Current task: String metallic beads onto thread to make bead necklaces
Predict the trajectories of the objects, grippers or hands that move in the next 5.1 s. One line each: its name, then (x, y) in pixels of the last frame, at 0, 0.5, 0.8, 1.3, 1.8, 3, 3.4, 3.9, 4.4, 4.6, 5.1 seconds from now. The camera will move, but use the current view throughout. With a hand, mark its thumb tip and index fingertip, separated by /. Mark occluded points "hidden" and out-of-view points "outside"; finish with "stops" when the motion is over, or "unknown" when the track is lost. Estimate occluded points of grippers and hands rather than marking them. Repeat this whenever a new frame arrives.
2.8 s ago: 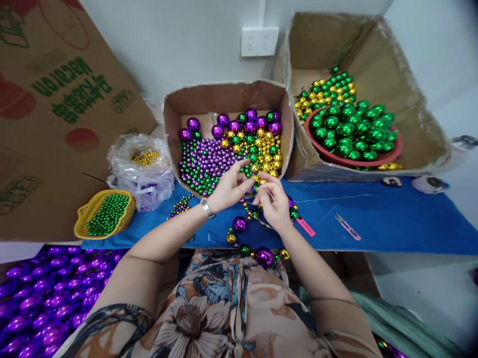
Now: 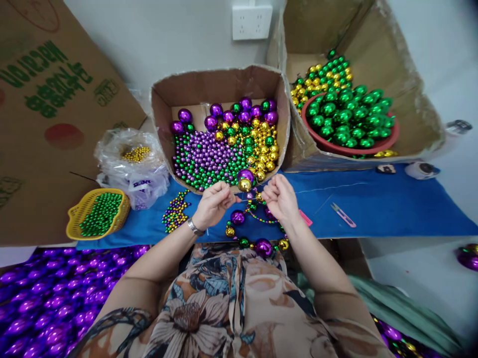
purple, green and gold bead necklace: (256, 219) (259, 220) (261, 220) (263, 219) (260, 218) (255, 216) (255, 215) (262, 218) (272, 222) (273, 219) (276, 212)
left hand: (231, 186)/(226, 196) (251, 183)/(258, 185) (242, 179)/(244, 187) (235, 179)/(237, 186) (236, 176)/(238, 180) (224, 178)/(221, 188) (229, 196)/(223, 205) (248, 183)/(250, 190) (260, 214)/(266, 191) (260, 217)/(270, 208) (265, 206)/(270, 198)
right hand: (278, 171)/(277, 183) (268, 180)/(262, 180) (253, 168)/(244, 164) (243, 186)/(239, 186) (236, 194)/(235, 187) (273, 164)/(272, 172) (266, 166)/(271, 172) (251, 197)/(247, 197) (288, 169)/(276, 178) (299, 176)/(288, 179) (340, 213)/(341, 209)

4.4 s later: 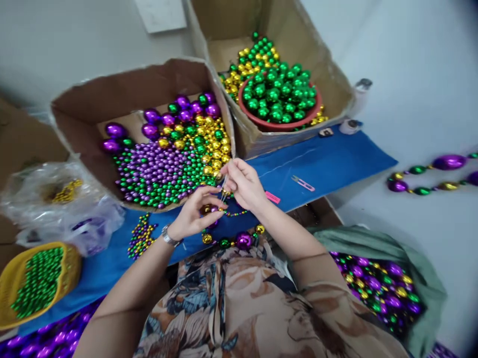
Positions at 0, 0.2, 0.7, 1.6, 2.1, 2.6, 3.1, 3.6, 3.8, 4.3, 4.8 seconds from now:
purple, green and gold bead necklace: (233, 219) (237, 215) (238, 207) (227, 214) (232, 208) (232, 206) (224, 216) stops
pink thread snips: (303, 183) (303, 183) (301, 180) (230, 192) (286, 180) (293, 188) hidden hidden hidden hidden hidden
pink lighter: (273, 198) (273, 198) (273, 198) (273, 198) (273, 198) (270, 191) (234, 186) (229, 182) (230, 181) (237, 177) (268, 194)
left hand: (222, 215)/(221, 190) (225, 217)/(231, 205) (226, 204)/(228, 195) (226, 206)/(229, 187) (222, 205)/(223, 183) (223, 205)/(224, 182) (224, 203)/(224, 179) (223, 202)/(221, 171) (223, 202)/(221, 170) (225, 201)/(222, 167) (230, 163)/(218, 117)
right hand: (229, 163)/(224, 174) (248, 165)/(242, 171) (301, 185)/(302, 180) (231, 197)/(231, 202) (282, 182)/(285, 178) (267, 194)/(267, 188) (233, 187)/(234, 191) (222, 182)/(234, 188) (222, 182)/(233, 188) (231, 181)/(233, 181) (263, 186)/(260, 175)

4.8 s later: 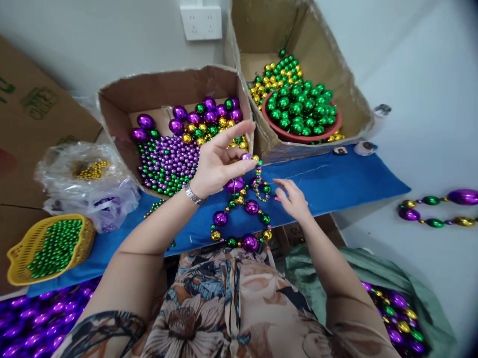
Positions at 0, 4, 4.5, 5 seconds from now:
purple, green and gold bead necklace: (441, 209) outside outside outside

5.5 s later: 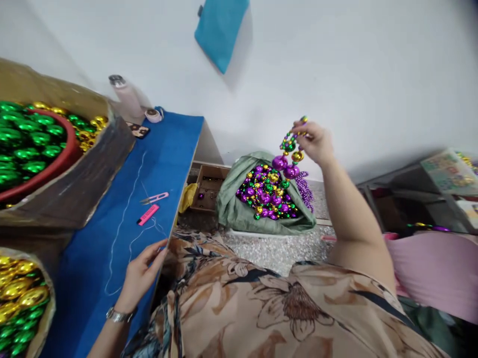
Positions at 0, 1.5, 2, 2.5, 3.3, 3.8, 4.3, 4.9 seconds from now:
long white thread: (116, 239) (116, 239) (116, 239) (116, 239) (122, 258) (115, 276) (110, 254) (138, 245)
left hand: (166, 253)/(166, 243) (184, 257)/(184, 250) (173, 269)/(176, 260) (123, 327)/(129, 309) (119, 311)/(126, 297) (95, 308)/(113, 297) outside/(88, 356) (89, 335)/(99, 323)
right hand: (296, 136)/(291, 132) (255, 216)/(253, 211) (247, 213)/(239, 213) (218, 199)/(222, 201) (114, 279)/(106, 279) (99, 279)/(111, 272) (113, 191)/(122, 187) (151, 185)/(151, 177)

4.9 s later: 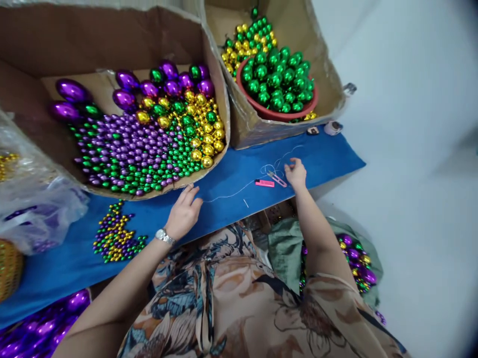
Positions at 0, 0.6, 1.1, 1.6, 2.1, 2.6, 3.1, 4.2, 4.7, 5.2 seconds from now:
long white thread: (243, 188) (233, 192) (223, 167) (223, 167) (235, 172) (217, 176) (219, 180) (213, 182) stops
long beading needle: hidden hidden hidden (283, 164) (211, 185) (170, 229) (148, 238) (150, 228) stops
left hand: (200, 204)/(203, 204) (189, 216)/(190, 214) (198, 218)/(199, 216) (192, 222)/(190, 216) (202, 210)/(204, 200) (162, 212)/(165, 209) (139, 224)/(144, 215) (155, 227)/(158, 223) stops
right hand: (286, 166)/(290, 161) (271, 167)/(275, 170) (279, 162)/(282, 165) (290, 153)/(290, 153) (213, 187)/(215, 183) (184, 239)/(178, 244) (175, 211)/(181, 207) (160, 227)/(150, 221) (158, 227)/(148, 222) (158, 226)/(156, 227)

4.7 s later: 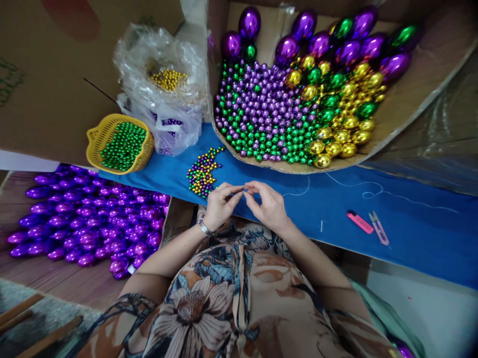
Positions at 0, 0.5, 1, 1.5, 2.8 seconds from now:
long white thread: (309, 182) (309, 182) (308, 182) (309, 182) (304, 200)
long beading needle: (240, 190) (239, 191) (241, 191) (242, 190) (249, 207)
left hand: (242, 193)/(246, 189) (243, 193)/(245, 190) (245, 194)/(246, 192) (245, 195)/(246, 192) (254, 188)/(251, 184)
right hand: (248, 194)/(244, 185) (249, 193)/(246, 192) (251, 196)/(247, 195) (252, 196)/(247, 195) (263, 210)/(247, 206)

